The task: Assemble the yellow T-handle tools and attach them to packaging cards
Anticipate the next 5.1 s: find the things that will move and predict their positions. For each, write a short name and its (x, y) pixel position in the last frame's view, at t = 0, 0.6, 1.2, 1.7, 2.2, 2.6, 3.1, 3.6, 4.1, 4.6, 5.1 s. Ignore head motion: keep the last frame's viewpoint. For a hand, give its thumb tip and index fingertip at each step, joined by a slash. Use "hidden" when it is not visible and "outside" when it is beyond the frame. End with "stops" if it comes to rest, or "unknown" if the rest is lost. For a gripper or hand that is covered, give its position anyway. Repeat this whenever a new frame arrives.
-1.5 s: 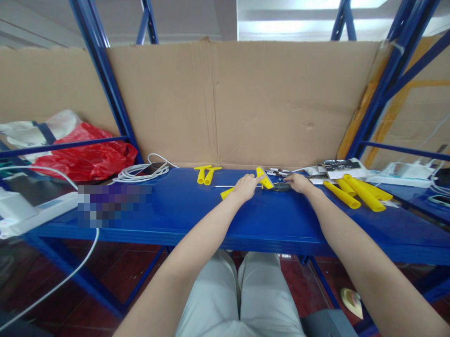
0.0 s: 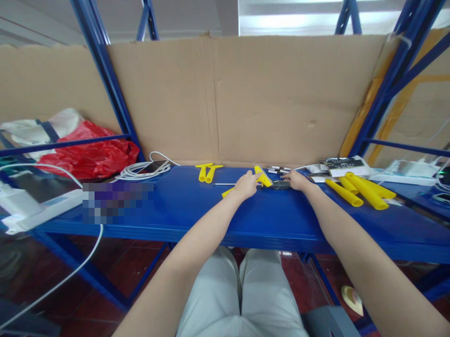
yellow T-handle tool: (249, 183) (250, 183) (249, 181) (249, 181) (249, 181) (249, 181) (255, 173) (256, 174) (251, 180) (254, 183) (256, 185)
small metal blade: hidden (284, 170) (263, 166) (262, 165) (262, 165) (262, 165) hidden hidden hidden hidden hidden
left hand: (256, 183)/(260, 174) (257, 182)/(262, 173) (256, 179)/(261, 169) (256, 180)/(262, 170) (256, 180)/(263, 170) (255, 179)/(260, 168) (254, 178)/(263, 165) (250, 180)/(266, 170) (258, 178)/(258, 158) (262, 179)/(260, 162) (265, 183)/(266, 167)
right hand: (284, 180)/(280, 178) (287, 176)/(285, 180) (265, 174)/(266, 177) (267, 175)/(265, 177) (268, 176)/(265, 178) (265, 173)/(266, 169) (268, 169)/(269, 172) (266, 167)/(268, 171) (290, 177)/(287, 180) (287, 179)/(286, 182) (286, 180)/(286, 181)

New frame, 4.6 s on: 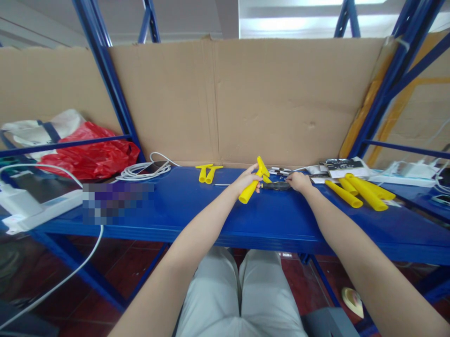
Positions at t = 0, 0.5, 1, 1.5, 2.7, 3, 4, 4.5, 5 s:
yellow T-handle tool: (254, 183) (256, 186) (256, 186) (257, 187) (254, 187) (253, 185) (243, 182) stops
black and yellow screwdriver: (266, 186) (266, 186) (266, 186) (266, 186) (266, 186) (266, 186) (287, 167) (310, 162) (306, 160)
left hand: (262, 180)/(260, 163) (265, 184)/(266, 168) (266, 184)/(266, 167) (268, 186)/(270, 168) (266, 187)/(267, 167) (262, 180)/(261, 164) (248, 177)/(241, 164) (248, 182)/(244, 169) (251, 181)/(248, 167)
right hand: (287, 180)/(286, 183) (286, 181)/(286, 182) (281, 168)/(279, 170) (273, 164)/(274, 167) (265, 166)/(271, 166) (264, 169)/(273, 161) (301, 150)/(307, 157) (337, 150)/(338, 155) (335, 149)/(336, 155)

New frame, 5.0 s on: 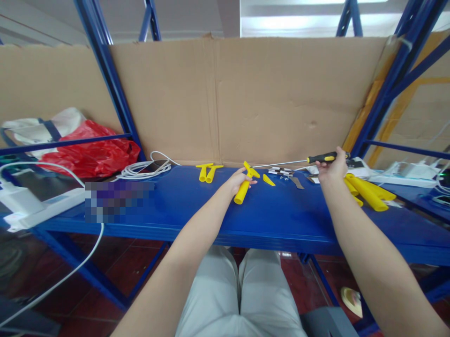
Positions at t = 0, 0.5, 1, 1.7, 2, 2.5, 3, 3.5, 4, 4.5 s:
black and yellow screwdriver: (307, 160) (307, 160) (307, 160) (308, 160) (308, 160) (308, 160) (302, 158) (295, 154) (295, 159) (296, 159)
right hand: (336, 149)/(336, 155) (338, 149)/(336, 154) (337, 149)/(336, 155) (339, 149)/(339, 155) (338, 149)/(339, 155) (338, 149)/(337, 155) (333, 144)/(330, 152) (334, 147)/(327, 152) (333, 149)/(325, 153) (329, 152)/(329, 159)

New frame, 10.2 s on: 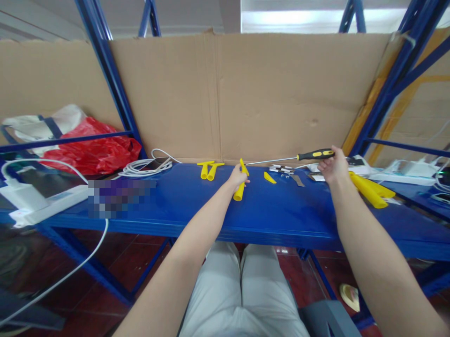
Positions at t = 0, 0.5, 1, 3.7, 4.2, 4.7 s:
black and yellow screwdriver: (297, 157) (298, 159) (298, 161) (289, 181) stops
left hand: (246, 179)/(244, 165) (247, 177)/(244, 164) (247, 177)/(244, 165) (238, 177)/(238, 170) (247, 169)/(250, 162) (256, 163)/(259, 157)

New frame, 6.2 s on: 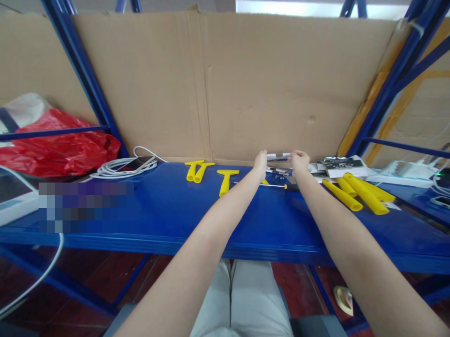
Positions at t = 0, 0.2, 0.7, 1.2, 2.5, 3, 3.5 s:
yellow T-handle tool: (226, 182) (226, 182) (226, 182) (226, 182) (214, 167) (215, 166) (229, 170)
black and white packaging card: (278, 156) (273, 152) (249, 155) (254, 156) (241, 160) stops
left hand: (264, 150)/(264, 147) (252, 143)/(252, 140) (226, 146)/(228, 142) (226, 168)/(224, 163) (211, 161)/(211, 158) (224, 159)/(227, 158) (227, 159)/(230, 160)
right hand: (291, 153)/(290, 150) (288, 150)/(292, 146) (263, 156)/(266, 155) (264, 160)/(270, 161) (253, 161)/(259, 164) (252, 163)/(258, 165) (255, 166)/(258, 166)

